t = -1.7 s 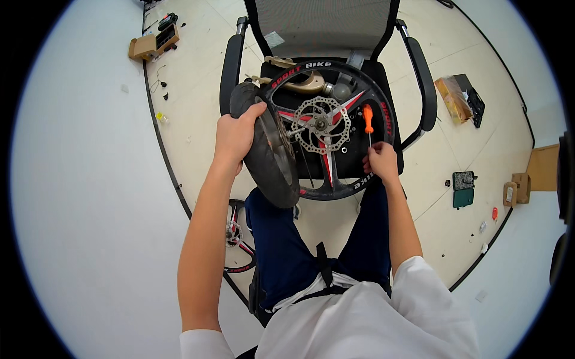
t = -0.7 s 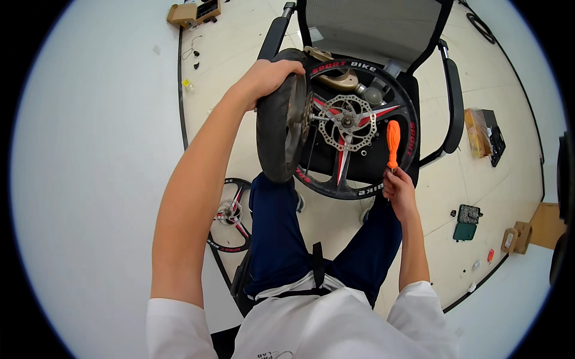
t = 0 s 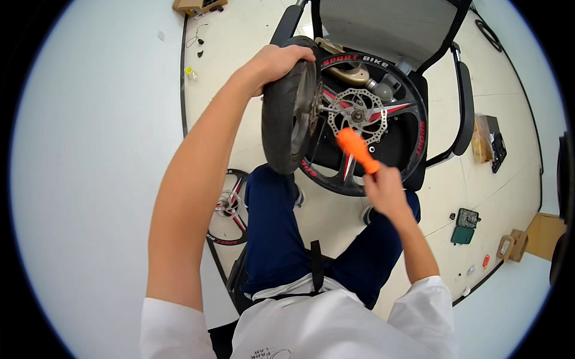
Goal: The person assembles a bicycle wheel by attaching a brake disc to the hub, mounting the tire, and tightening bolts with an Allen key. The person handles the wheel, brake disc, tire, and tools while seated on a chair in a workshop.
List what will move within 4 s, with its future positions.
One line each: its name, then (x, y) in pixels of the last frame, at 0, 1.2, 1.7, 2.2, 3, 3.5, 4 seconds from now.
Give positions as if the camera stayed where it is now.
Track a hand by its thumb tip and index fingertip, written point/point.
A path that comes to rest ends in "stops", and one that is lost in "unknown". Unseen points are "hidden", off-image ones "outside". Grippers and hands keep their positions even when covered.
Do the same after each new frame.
small grey-spoked wheel with black tire: (291, 106) (296, 119) (295, 99) (308, 89) (290, 78) (302, 90) (319, 84)
orange-handled screwdriver: (367, 162) (374, 187) (395, 147) (398, 137) (394, 131) stops
black Allen key: hidden hidden hidden hidden hidden (399, 74) (342, 120)
left hand: (314, 62)/(305, 74) (313, 58)/(302, 69) (315, 50)/(305, 66) (320, 45)/(308, 64) (303, 39)/(295, 55) (313, 46)/(304, 65) (326, 44)/(315, 64)
right hand: (368, 177)/(372, 177) (359, 185)/(358, 174) (393, 158)/(397, 161) (398, 146)/(404, 139) (332, 77)/(329, 71) (398, 89)/(402, 88) (342, 120)/(341, 121)

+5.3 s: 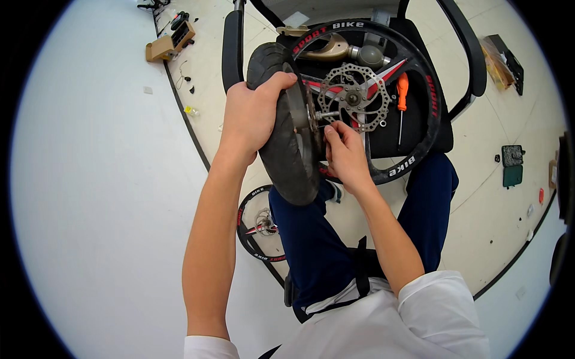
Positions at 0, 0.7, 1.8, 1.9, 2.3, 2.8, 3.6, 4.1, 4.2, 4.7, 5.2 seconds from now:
small grey-spoked wheel with black tire: (286, 124) (284, 128) (252, 139) (250, 141) (246, 143) (246, 152) (253, 141) (251, 139) (251, 139) (255, 147) (254, 141)
black Allen key: (323, 127) (320, 132) (300, 138) (300, 138) (294, 144) (295, 152) (292, 159) (281, 160) (281, 160) (302, 145) (324, 130)
left hand: (287, 77)/(283, 98) (281, 84)/(282, 100) (234, 99)/(244, 114) (232, 100)/(243, 115) (219, 109)/(215, 119) (220, 126)/(192, 118) (243, 118)/(219, 98) (224, 112)/(197, 97) (226, 114)/(199, 98) (236, 124)/(205, 102) (224, 128)/(194, 107)
right hand: (326, 127)/(325, 140) (321, 129)/(319, 137) (300, 144)/(302, 133) (300, 145)/(302, 131) (297, 151)/(298, 127) (297, 156)/(297, 135) (275, 167)/(288, 153) (278, 165)/(282, 161) (278, 166)/(284, 162) (300, 129)/(310, 135) (302, 131)/(306, 130)

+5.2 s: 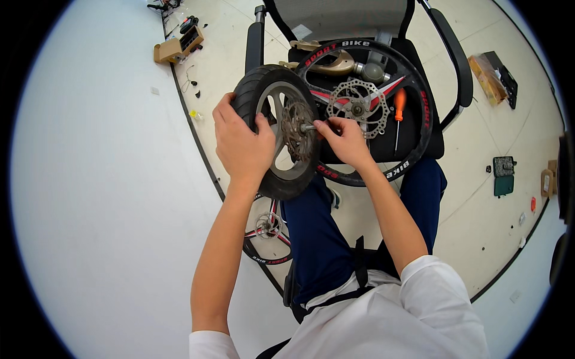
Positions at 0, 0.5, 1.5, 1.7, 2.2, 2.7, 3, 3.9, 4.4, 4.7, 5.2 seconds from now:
small grey-spoked wheel with black tire: (278, 132) (284, 132) (328, 134) (324, 137) (274, 146) (250, 164) (186, 227) (248, 176) stops
black Allen key: (333, 128) (341, 129) hidden hidden (327, 133) (380, 154) hidden hidden hidden hidden (361, 103)
left hand: (257, 117)/(232, 97) (249, 117)/(241, 102) (276, 147)/(275, 141) (277, 146)/(278, 142) (235, 161)/(236, 151) (232, 194)/(227, 183) (170, 270)/(162, 250) (261, 185)/(255, 176) (257, 197)/(251, 192) (265, 156)/(261, 152) (331, 96)/(326, 90)
right hand: (316, 128)/(318, 128) (327, 125)/(328, 125) (352, 134)/(351, 126) (340, 138)/(338, 128) (308, 140)/(309, 136) (361, 152)/(360, 150) (400, 144)/(394, 152) (382, 164)/(381, 166) (391, 162)/(390, 168) (389, 129)/(389, 132) (364, 106)/(365, 102)

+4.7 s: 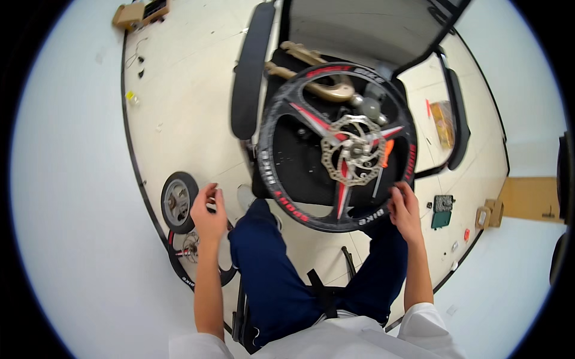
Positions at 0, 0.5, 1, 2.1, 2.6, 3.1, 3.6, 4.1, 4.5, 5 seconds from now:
left hand: (224, 194)/(218, 186) (334, 134)/(327, 123) (329, 127)/(328, 121) (326, 132)/(326, 125) (327, 130)/(327, 125) stops
right hand: (393, 189)/(389, 191) (366, 156)/(367, 150) (359, 154)/(361, 152) (377, 152)/(371, 159) (379, 145)/(373, 144) (368, 153)/(370, 149) (369, 154)/(378, 148) (371, 150)/(382, 155) (383, 152)/(383, 157) (379, 148)/(383, 152)

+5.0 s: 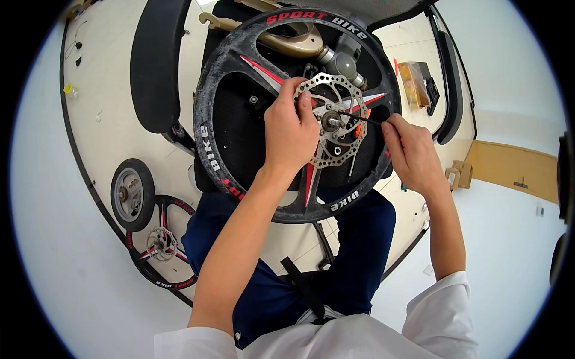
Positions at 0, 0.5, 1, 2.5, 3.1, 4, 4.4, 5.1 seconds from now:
black Allen key: (365, 119) (357, 114) (360, 120) (382, 98) (377, 92) (392, 96) (388, 97) (383, 101)
left hand: (308, 93)/(307, 86) (304, 92)/(304, 84) (333, 105)/(340, 81) (367, 113)/(367, 97) (358, 107)/(360, 95) (346, 103)/(362, 87) (359, 102)/(368, 85) (348, 108)/(357, 97)
right hand: (386, 127)/(390, 133) (388, 123)/(388, 117) (390, 129)/(385, 120) (367, 105)/(369, 97) (369, 100)/(373, 88) (401, 97)/(397, 81) (393, 99)/(389, 83) (378, 104)/(379, 87)

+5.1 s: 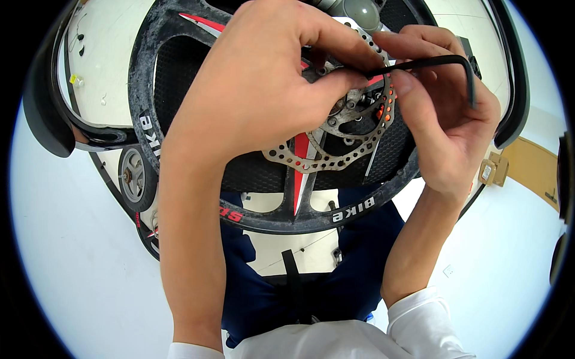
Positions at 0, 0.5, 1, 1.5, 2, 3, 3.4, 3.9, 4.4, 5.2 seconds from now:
black Allen key: (418, 64) (414, 54) (420, 45) (426, 36) (398, 37) (381, 28) (386, 31) (400, 32) (398, 30) (369, 39)
left hand: (341, 78)/(361, 56) (378, 85)/(390, 54) (383, 85)/(386, 56) (383, 73)/(382, 49) (334, 70)/(338, 48) (334, 74)/(335, 50) (345, 70)/(354, 42) (342, 65)/(352, 28) (339, 69)/(348, 22) (297, 87)/(299, 62)
right hand: (405, 70)/(404, 28) (391, 63)/(397, 21) (397, 61)/(407, 31) (409, 51)/(415, 29) (373, 54)/(374, 25) (363, 53)/(375, 27) (375, 59)/(394, 18) (361, 45)/(374, 16) (369, 37)/(384, 14) (334, 55)/(344, 30)

